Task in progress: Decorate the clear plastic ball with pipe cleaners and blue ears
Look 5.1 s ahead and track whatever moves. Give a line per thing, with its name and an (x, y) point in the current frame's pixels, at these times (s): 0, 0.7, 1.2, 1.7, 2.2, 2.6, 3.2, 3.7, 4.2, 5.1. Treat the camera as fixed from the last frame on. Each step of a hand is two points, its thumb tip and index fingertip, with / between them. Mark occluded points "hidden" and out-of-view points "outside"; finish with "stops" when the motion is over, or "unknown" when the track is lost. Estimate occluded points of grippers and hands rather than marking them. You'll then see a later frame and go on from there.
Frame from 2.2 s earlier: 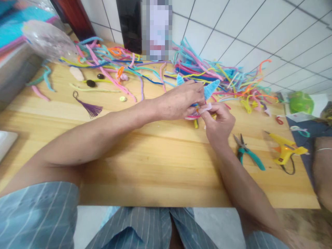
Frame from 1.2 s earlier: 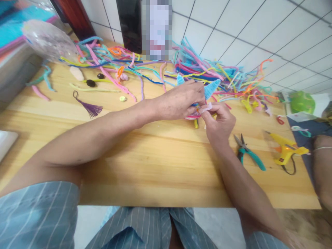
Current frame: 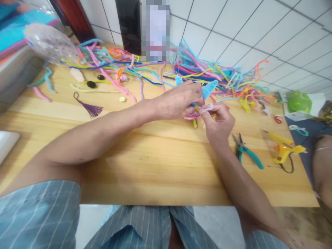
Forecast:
yellow pipe cleaner: hidden (208, 120) (207, 118) (197, 107) (196, 107) (198, 109) (195, 109) stops
small pale pink scrap: (206, 108) hidden hidden (228, 128) stops
left hand: (196, 108)/(202, 110) (196, 109)/(200, 110) (196, 108)/(200, 109) (204, 91)/(202, 96) (188, 117)/(193, 109) (184, 124)/(194, 112) (181, 123)/(193, 112) (181, 124)/(193, 114) (181, 125)/(194, 111) (185, 125)/(187, 120)
right hand: (201, 107)/(202, 111) (203, 117)/(201, 115) (201, 116)/(199, 114) (193, 118)/(197, 110) (194, 119)/(196, 111) (199, 117)/(199, 111) (202, 114)/(195, 113) (200, 117)/(193, 115) stops

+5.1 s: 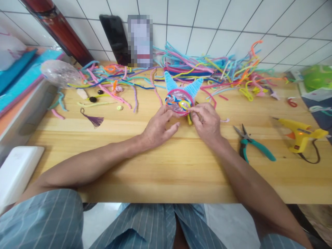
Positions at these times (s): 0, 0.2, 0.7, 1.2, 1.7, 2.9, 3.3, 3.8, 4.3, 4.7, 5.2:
clear ball with pink rings and blue ears: (179, 100) (180, 101) (180, 101) (181, 102) (185, 96) (183, 106) (182, 108) (182, 107) (184, 110) (182, 109) (179, 104)
yellow pipe cleaner: (186, 105) (186, 107) (188, 108) (189, 107) (194, 99) (188, 110) (189, 117) (191, 123) (191, 118) stops
left hand: (177, 123)/(179, 118) (179, 122)/(174, 120) (177, 117)/(171, 117) (178, 117)/(172, 117) (177, 112)/(166, 102) (187, 110)/(176, 96) (186, 112)/(177, 98) (187, 114)/(179, 97) (189, 113)/(180, 98) (191, 119)/(176, 98) (191, 126)/(167, 85)
right hand: (193, 112)/(186, 111) (191, 113)/(188, 111) (177, 120)/(194, 91) (178, 116)/(190, 102) (179, 112)/(193, 94) (190, 119)/(184, 117) (190, 122)/(186, 120) (190, 127)/(186, 125) (192, 122)/(191, 119) (194, 124)/(192, 123) (192, 122)/(190, 125)

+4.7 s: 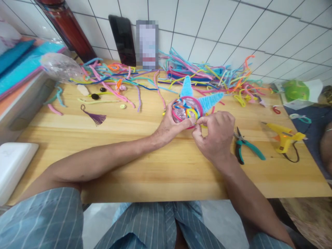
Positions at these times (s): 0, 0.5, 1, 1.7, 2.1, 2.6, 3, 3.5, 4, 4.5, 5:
clear ball with pink rings and blue ears: (187, 111) (186, 105) (182, 99) (186, 101) (190, 109) (195, 115) (195, 116) (196, 118) (196, 120) (195, 119) (196, 122)
teal-handled pliers: (242, 142) (242, 142) (242, 142) (245, 145) (228, 139) (211, 134) (210, 135) (211, 135) (211, 137) (210, 137) (211, 140)
yellow pipe cleaner: (196, 117) (196, 118) (206, 119) (209, 116) (215, 120) (223, 132) (223, 135) (224, 133) (228, 139) (227, 142) (227, 138)
left hand: (196, 120)/(180, 100) (197, 126)/(175, 87) (192, 108)/(176, 87) (193, 101)/(181, 93) (198, 106)/(187, 101) (204, 115)/(193, 109) (202, 118)/(192, 112) (203, 119)/(193, 113) (203, 120)/(194, 116) (205, 124)/(190, 113) (204, 121)/(194, 119)
right hand: (198, 124)/(195, 124) (196, 123)/(195, 125) (239, 144)/(257, 137) (241, 151)/(251, 143) (221, 150)/(238, 131) (209, 145)/(227, 124) (207, 144)/(223, 126) (208, 143)/(220, 129) (207, 147)/(215, 135) (206, 145)/(220, 126) (208, 148)/(213, 137)

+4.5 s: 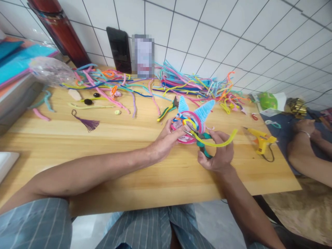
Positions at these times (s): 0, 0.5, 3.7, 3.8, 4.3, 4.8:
clear ball with pink rings and blue ears: (188, 125) (189, 128) (182, 119) (181, 119) (177, 115) (176, 114)
teal-handled pliers: (201, 142) (202, 144) (213, 136) stops
yellow pipe cleaner: (216, 145) (215, 142) hidden (184, 212) (214, 117) (215, 116)
left hand: (197, 130)/(183, 120) (196, 128)/(187, 125) (186, 124)/(177, 110) (185, 123)/(175, 110) (180, 115)/(171, 108) (182, 117)/(169, 107)
right hand: (197, 149)/(209, 131) (199, 152)/(204, 141) (174, 203)/(169, 204) (188, 217)/(190, 231) (210, 121)/(212, 116) (184, 124)/(187, 120)

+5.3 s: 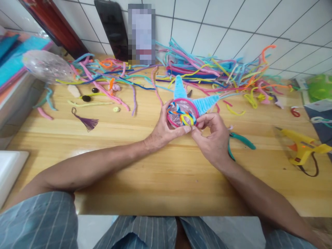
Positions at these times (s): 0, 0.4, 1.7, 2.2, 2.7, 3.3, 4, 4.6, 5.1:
yellow hot glue gun: (304, 147) (304, 147) hidden (246, 145) (232, 141) (229, 143) stops
left hand: (191, 128)/(176, 100) (189, 124)/(175, 103) (186, 122)/(175, 102) (187, 121)/(178, 101) (189, 122)/(180, 102) (189, 123)/(180, 104) (189, 123)/(182, 105) stops

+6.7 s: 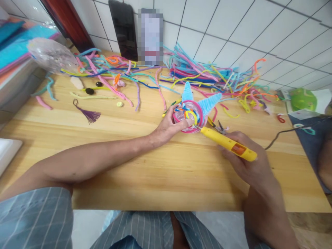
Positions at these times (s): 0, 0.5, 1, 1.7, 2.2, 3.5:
clear ball with pink rings and blue ears: (189, 116) (188, 116) (188, 116) (182, 109) stops
yellow hot glue gun: (230, 144) (302, 133) (288, 136) (272, 139) stops
yellow and black utility knife: (212, 122) (212, 122) (212, 122) (209, 119) (217, 111) (202, 126)
left hand: (195, 121)/(183, 106) (193, 121)/(183, 106) (194, 123)/(181, 104) (189, 111)/(175, 99) (189, 112)/(175, 100) (191, 115)/(176, 101)
right hand: (220, 145)/(219, 143) (272, 137)/(275, 135) unknown

